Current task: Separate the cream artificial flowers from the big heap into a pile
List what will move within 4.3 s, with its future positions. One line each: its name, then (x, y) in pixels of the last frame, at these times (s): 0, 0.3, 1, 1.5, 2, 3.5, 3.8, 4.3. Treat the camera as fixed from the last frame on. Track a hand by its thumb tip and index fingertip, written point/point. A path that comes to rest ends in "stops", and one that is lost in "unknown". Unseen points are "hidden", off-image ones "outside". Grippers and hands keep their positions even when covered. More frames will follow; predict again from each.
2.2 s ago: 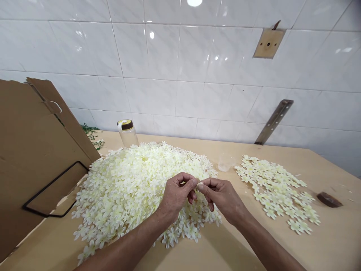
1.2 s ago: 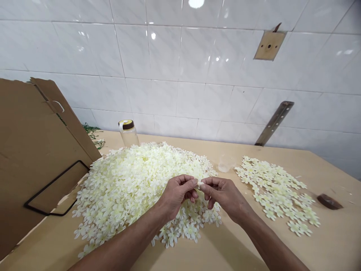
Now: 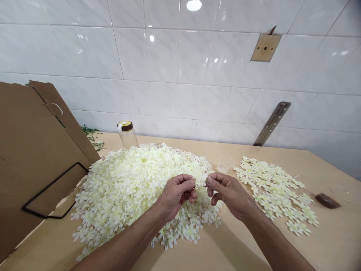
left hand: (198, 181)/(195, 183) (198, 181)/(194, 184) (197, 183)/(193, 184) (201, 185)/(197, 187) (199, 186)/(197, 191) (199, 184)/(198, 186) (195, 177)/(194, 179) (200, 182)/(198, 186)
right hand: (207, 178)/(207, 187) (207, 181)/(209, 191) (211, 173)/(211, 190) (203, 179)/(208, 195) (204, 179)/(209, 195) (203, 182)/(205, 189) (209, 176)/(213, 190) (206, 175)/(206, 188)

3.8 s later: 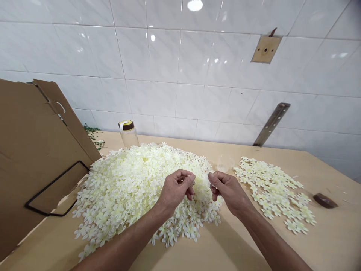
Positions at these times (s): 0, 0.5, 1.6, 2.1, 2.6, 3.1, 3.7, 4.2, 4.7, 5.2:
cream artificial flower: (204, 180) (204, 177) (197, 183) (198, 186) (196, 184) (198, 180) (197, 184) (197, 182) (195, 186) (196, 180)
left hand: (196, 176)/(194, 179) (201, 181)/(199, 185) (199, 179)/(196, 183) (199, 178)/(197, 188) (191, 171)/(189, 181) (191, 170)/(189, 181) (197, 176)/(193, 183) (191, 172)/(189, 179) (196, 175)/(192, 182) (192, 171)/(189, 179)
right hand: (209, 175)/(214, 189) (207, 174)/(206, 187) (196, 185)/(193, 189) (198, 184)/(205, 196) (200, 184)/(205, 195) (206, 177)/(212, 190) (200, 183)/(209, 197) (203, 181)/(209, 195) (199, 187)/(210, 200) (204, 182)/(202, 177)

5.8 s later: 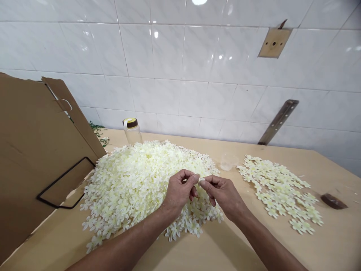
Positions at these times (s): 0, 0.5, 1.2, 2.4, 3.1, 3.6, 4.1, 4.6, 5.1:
left hand: (200, 175)/(196, 181) (202, 176)/(199, 180) (203, 177)/(200, 184) (198, 172)/(195, 177) (203, 175)/(201, 184) (194, 168)/(191, 178) (200, 173)/(197, 181) (198, 173)/(196, 182) (218, 204)/(216, 211)
right hand: (200, 181)/(201, 189) (202, 180)/(202, 189) (202, 181)/(208, 194) (207, 174)/(202, 172) (202, 181)/(207, 193) (207, 176)/(206, 190) (201, 180)/(197, 182) (203, 178)/(205, 189) (208, 175)/(205, 173)

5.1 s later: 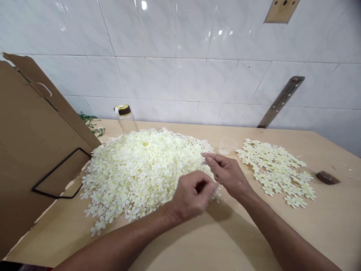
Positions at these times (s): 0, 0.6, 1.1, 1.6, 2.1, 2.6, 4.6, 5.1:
cream artificial flower: (201, 158) (223, 150) (262, 163) (261, 176) (274, 172) (284, 164) hidden hidden
left hand: (216, 186)/(214, 192) (234, 223)/(226, 205) (227, 212)/(230, 213) (230, 227)/(236, 230) (229, 224)/(233, 229) (228, 223)/(234, 228) (223, 215)/(228, 220) (227, 202)/(231, 209)
right hand: (206, 159)/(203, 157) (228, 153)/(226, 149) (264, 164)/(263, 165) (258, 175)/(258, 175) (269, 168)/(266, 172) (291, 160)/(285, 169) (253, 162)/(248, 170) (228, 158)/(222, 163)

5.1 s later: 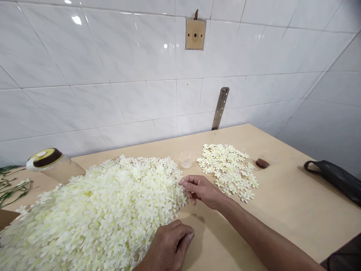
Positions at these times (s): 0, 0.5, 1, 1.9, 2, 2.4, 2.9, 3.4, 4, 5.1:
left hand: (190, 235)/(196, 240) (203, 242)/(210, 243) (212, 240)/(213, 241) (203, 239)/(209, 238) (201, 237)/(208, 238) (202, 238)/(209, 237) (201, 237)/(208, 239) (204, 239)/(211, 240) (203, 239)/(209, 241) (199, 233)/(206, 237)
right hand: (183, 184)/(181, 187) (185, 186)/(182, 197) (184, 194)/(181, 193) (182, 192)/(181, 190) (182, 192)/(180, 190) (183, 187)/(181, 198) (185, 187)/(182, 189) (188, 185)/(183, 198) (187, 189)/(187, 196) (184, 195)/(179, 191)

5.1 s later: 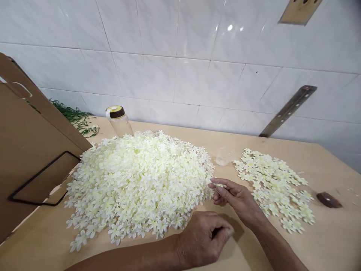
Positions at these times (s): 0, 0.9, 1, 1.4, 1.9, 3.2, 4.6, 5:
cream artificial flower: (220, 185) (223, 188) (222, 189) (217, 195) (214, 197) (213, 193) (210, 187) (209, 190)
left hand: (230, 231)/(235, 238) (217, 195)/(217, 201) (215, 191)/(217, 200) (216, 193)/(214, 200) (213, 192)/(214, 204) (214, 191)/(215, 201) (209, 188)/(210, 198) (211, 189)/(211, 198)
right hand: (219, 187)/(211, 181) (219, 192)/(219, 186) (218, 193)/(218, 188) (219, 199)/(210, 186) (217, 198)/(208, 194) (218, 195)/(214, 191) (213, 192)/(216, 183) (214, 194)/(210, 190)

